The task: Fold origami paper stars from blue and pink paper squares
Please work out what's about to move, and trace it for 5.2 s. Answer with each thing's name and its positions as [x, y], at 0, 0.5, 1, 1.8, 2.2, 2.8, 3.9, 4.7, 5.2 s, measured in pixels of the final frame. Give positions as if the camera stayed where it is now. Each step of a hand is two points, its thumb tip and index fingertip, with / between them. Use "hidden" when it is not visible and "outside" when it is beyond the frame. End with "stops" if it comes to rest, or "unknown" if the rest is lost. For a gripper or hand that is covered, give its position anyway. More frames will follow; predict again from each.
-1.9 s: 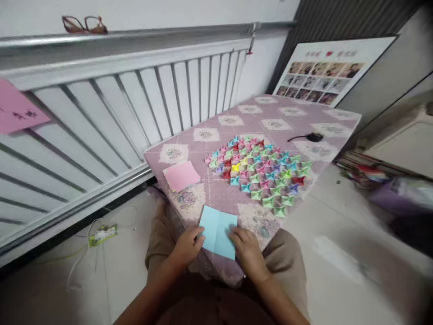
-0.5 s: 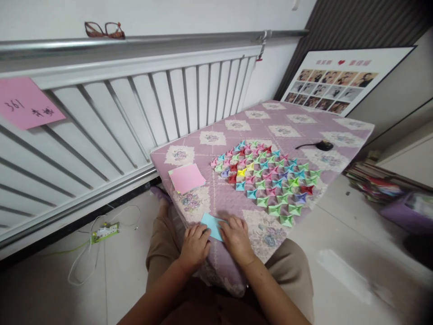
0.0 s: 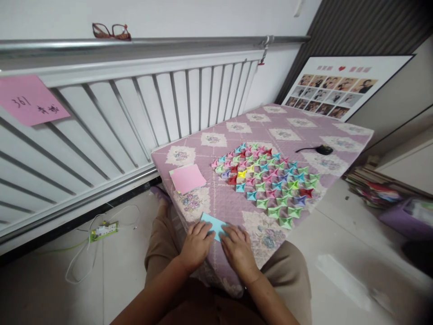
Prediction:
blue origami paper square: [216, 227] [217, 229] [218, 227] [220, 235] [222, 235] [226, 236] [224, 233] stops
left hand: [210, 240]/[216, 234] [204, 233]/[208, 229] [209, 233]/[211, 231] [212, 244]/[211, 245] [211, 249]/[210, 249] [206, 245]/[209, 246] [207, 239]/[204, 244] [206, 239]/[203, 242] [217, 247]/[223, 244]
right hand: [223, 240]/[218, 237] [225, 240]/[223, 237] [221, 236]/[221, 239] [238, 244]/[237, 244] [222, 246]/[224, 251] [225, 251]/[227, 253] [224, 239]/[229, 247] stops

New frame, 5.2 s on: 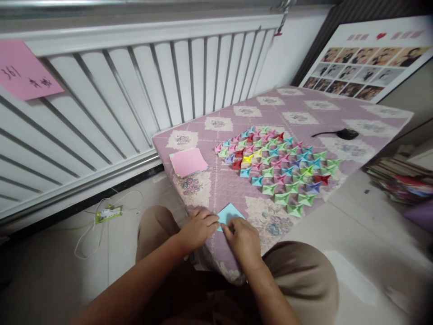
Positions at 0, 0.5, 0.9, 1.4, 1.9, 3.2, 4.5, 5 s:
blue origami paper square: [228, 216] [230, 217] [229, 218] [227, 218] [228, 219] [226, 217] [219, 229] [220, 227]
left hand: [216, 230]/[223, 227] [214, 231]/[222, 228] [209, 234]/[220, 229] [201, 236]/[212, 229] [195, 231]/[206, 227] [193, 231]/[203, 223] [221, 215]/[229, 206] [213, 252]/[218, 236]
right hand: [225, 223]/[230, 228] [223, 238]/[219, 231] [223, 240]/[219, 229] [223, 241]/[221, 229] [232, 240]/[229, 231] [227, 230]/[224, 232] [230, 241]/[224, 232] [232, 238]/[225, 232]

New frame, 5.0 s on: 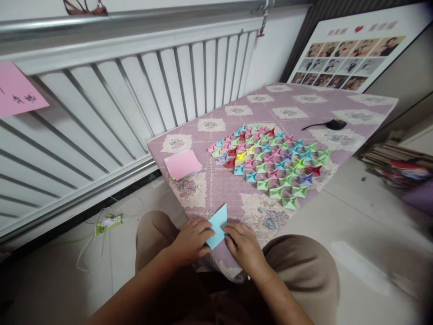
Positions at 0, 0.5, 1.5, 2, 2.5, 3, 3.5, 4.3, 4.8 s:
blue origami paper square: [216, 226] [219, 221] [218, 219] [217, 220] [216, 220] [217, 220] [216, 219] [219, 217] [217, 220]
left hand: [211, 251]/[215, 235] [210, 233]/[213, 230] [205, 224]/[202, 229] [204, 225]/[201, 230] [204, 225]/[200, 229] [204, 226]/[200, 229] [205, 226]/[206, 225] [214, 235]/[218, 231] [194, 237]/[205, 231]
right hand: [228, 236]/[222, 230] [226, 234]/[223, 232] [223, 227]/[228, 233] [222, 226]/[227, 232] [222, 225]/[226, 231] [222, 225]/[227, 231] [223, 226]/[227, 231] [223, 240]/[218, 230] [219, 243]/[215, 230]

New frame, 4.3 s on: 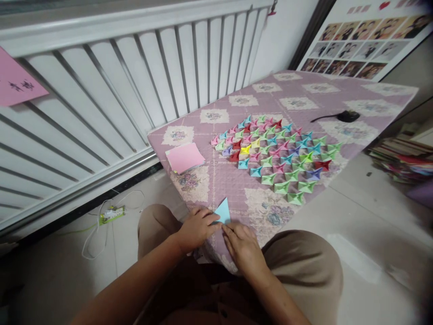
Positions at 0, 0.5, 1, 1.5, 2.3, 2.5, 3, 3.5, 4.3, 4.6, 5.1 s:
blue origami paper square: [223, 212] [220, 215] [219, 216] [219, 216] [222, 220] [232, 210] [230, 212] [232, 225] [222, 234] [231, 244] [231, 245]
left hand: [217, 230]/[221, 226] [197, 232]/[208, 226] [196, 235]/[205, 227] [201, 227]/[205, 226] [216, 218]/[219, 219] [213, 211]/[208, 196] [233, 225]/[232, 226] [235, 233]/[236, 237] [225, 236]/[224, 236] stops
right hand: [226, 235]/[221, 225] [222, 238]/[218, 225] [231, 236]/[228, 226] [230, 226]/[232, 229] [234, 222]/[233, 228] [239, 219]/[241, 228] [236, 223]/[235, 233] [231, 234]/[236, 244] [236, 249]/[237, 244] [235, 247]/[236, 242] [234, 246]/[233, 239]

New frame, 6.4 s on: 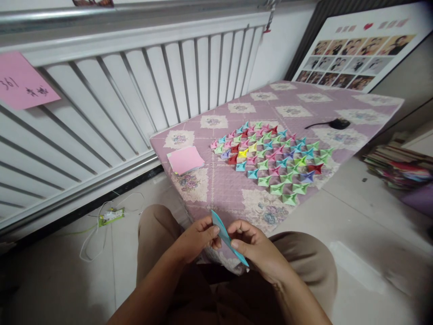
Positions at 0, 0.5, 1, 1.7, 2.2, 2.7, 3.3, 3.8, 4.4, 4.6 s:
blue origami paper square: [227, 238] [227, 238] [227, 231] [229, 236] [231, 240] [231, 240] [227, 246] [228, 250] [229, 237] [230, 233]
left hand: [221, 228]/[221, 233] [220, 228]/[220, 233] [221, 226]/[220, 232] [219, 228]/[226, 210] [224, 231]/[233, 225] [222, 232]/[222, 232] [213, 236]/[222, 241] [216, 239]/[222, 244] [223, 243]/[222, 237] [222, 239]/[217, 236]
right hand: [229, 240]/[230, 234] [230, 237]/[230, 233] [231, 232]/[232, 237] [231, 230]/[233, 237] [233, 234]/[233, 239] [232, 231]/[232, 229] [234, 245]/[223, 249] [237, 271]/[225, 252] [234, 239]/[236, 243] [236, 238]/[232, 241]

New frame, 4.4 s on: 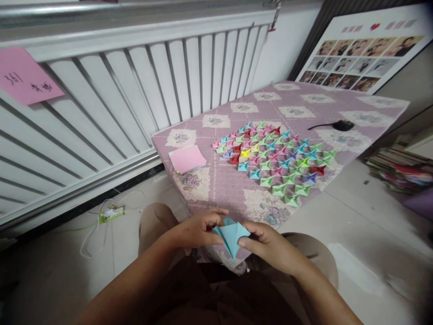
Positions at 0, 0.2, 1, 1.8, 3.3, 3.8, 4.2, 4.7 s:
blue origami paper square: [231, 237] [233, 233] [233, 242] [233, 239] [239, 219] [242, 226] [242, 233] [249, 248]
left hand: [226, 242]/[225, 237] [225, 239]/[220, 236] [225, 257]/[228, 250] [225, 244]/[230, 244] [238, 233]/[236, 235] [231, 237]/[234, 240] [227, 235]/[229, 241] [233, 245]/[236, 251]
right hand: [237, 239]/[239, 243] [239, 238]/[235, 241] [237, 246]/[234, 246] [240, 243]/[234, 243] [241, 231]/[243, 238] [241, 237]/[240, 238] [246, 249]/[244, 242] [256, 241]/[245, 228]

